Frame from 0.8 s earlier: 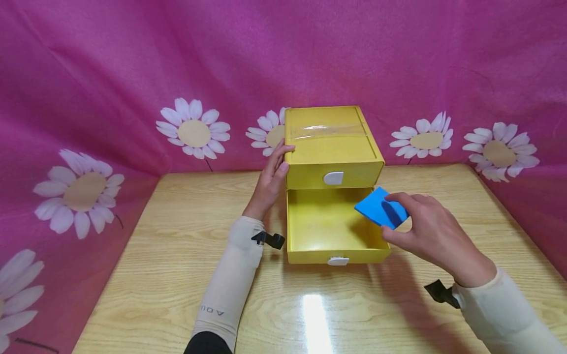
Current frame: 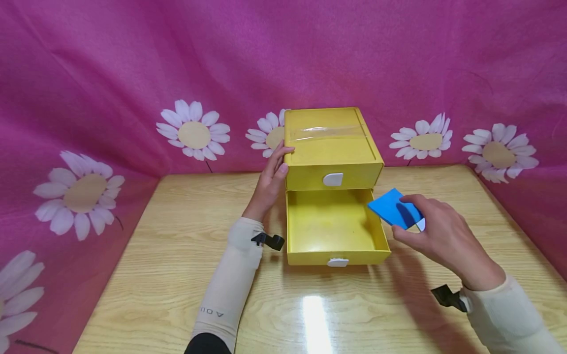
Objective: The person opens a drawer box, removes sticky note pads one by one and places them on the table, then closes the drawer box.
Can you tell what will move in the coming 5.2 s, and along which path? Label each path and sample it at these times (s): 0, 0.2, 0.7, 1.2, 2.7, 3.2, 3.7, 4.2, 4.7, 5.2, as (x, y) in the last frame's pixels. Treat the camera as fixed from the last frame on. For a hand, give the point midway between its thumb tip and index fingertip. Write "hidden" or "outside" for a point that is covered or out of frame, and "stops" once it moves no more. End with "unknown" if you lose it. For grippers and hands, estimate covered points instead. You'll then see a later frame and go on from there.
bright blue sticky note pad: (393, 208) (398, 208) (414, 212) (425, 219) (420, 227) (415, 231) (410, 236) (407, 234) stops
right hand: (395, 212) (399, 211) (408, 211) (414, 215) (414, 220) (409, 225) (404, 229) (399, 234) stops

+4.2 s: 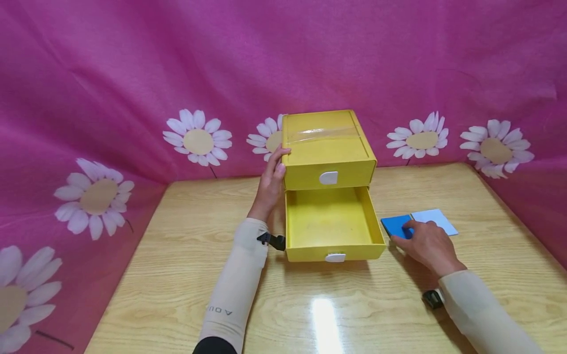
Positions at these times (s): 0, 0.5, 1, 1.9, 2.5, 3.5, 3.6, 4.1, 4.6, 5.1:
right hand: (398, 231) (397, 231) (396, 230) (397, 230) (396, 226) (380, 231) (380, 234) (374, 244) (356, 254) (346, 255)

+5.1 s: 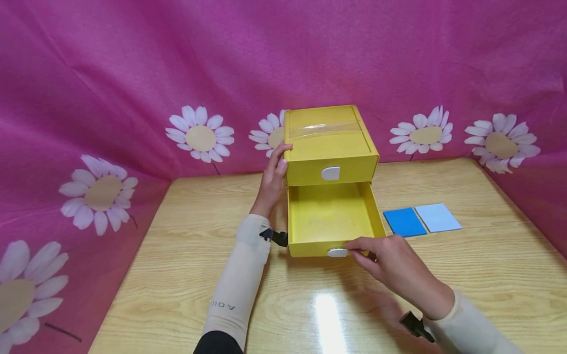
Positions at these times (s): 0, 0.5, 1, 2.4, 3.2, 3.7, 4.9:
yellow drawer with white tab handle: (334, 228) (334, 228) (334, 226) (332, 214) (331, 209) (330, 205) (329, 203)
right hand: (348, 250) (346, 252) (346, 248) (341, 228) (339, 218) (339, 210) (337, 200)

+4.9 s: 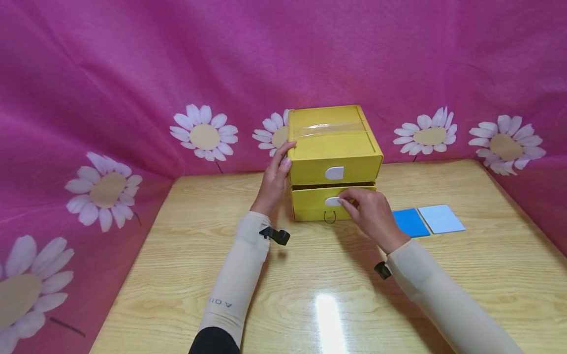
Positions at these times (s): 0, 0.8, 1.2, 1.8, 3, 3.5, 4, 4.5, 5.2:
right hand: (340, 200) (340, 198) (339, 197) (340, 196) (339, 194) (343, 199) (339, 209) (335, 219) (333, 222)

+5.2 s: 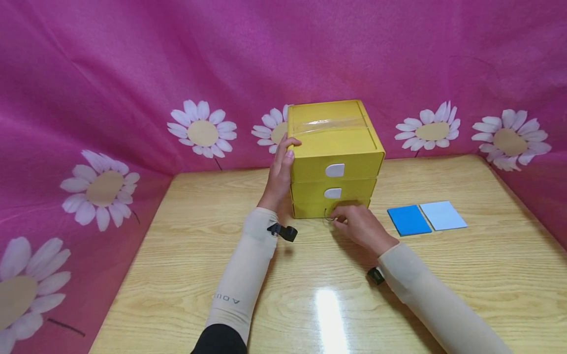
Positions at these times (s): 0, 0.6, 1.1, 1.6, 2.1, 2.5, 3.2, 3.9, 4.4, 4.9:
yellow drawer with loop handle: (330, 209) (329, 209) (328, 210) (329, 211) (330, 215) (331, 216) (332, 220) (333, 224) (333, 227) (334, 229)
right hand: (333, 220) (333, 218) (333, 218) (334, 221) (334, 225) (335, 229) (337, 235) (338, 242) (339, 248) (341, 252)

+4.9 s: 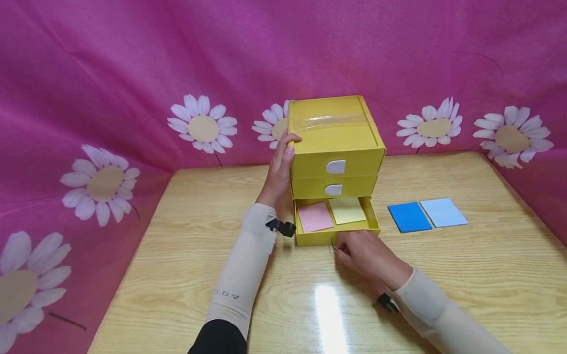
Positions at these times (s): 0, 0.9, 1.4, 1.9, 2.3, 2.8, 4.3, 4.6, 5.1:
yellow drawer with loop handle: (335, 226) (338, 232) (338, 234) (333, 241) stops
pink sticky note pad: (315, 217) (315, 217) (315, 217) (315, 217) (315, 217) (315, 217) (301, 223) stops
right hand: (341, 249) (343, 256) (343, 259) (343, 260) (340, 250) (327, 231) (309, 225) stops

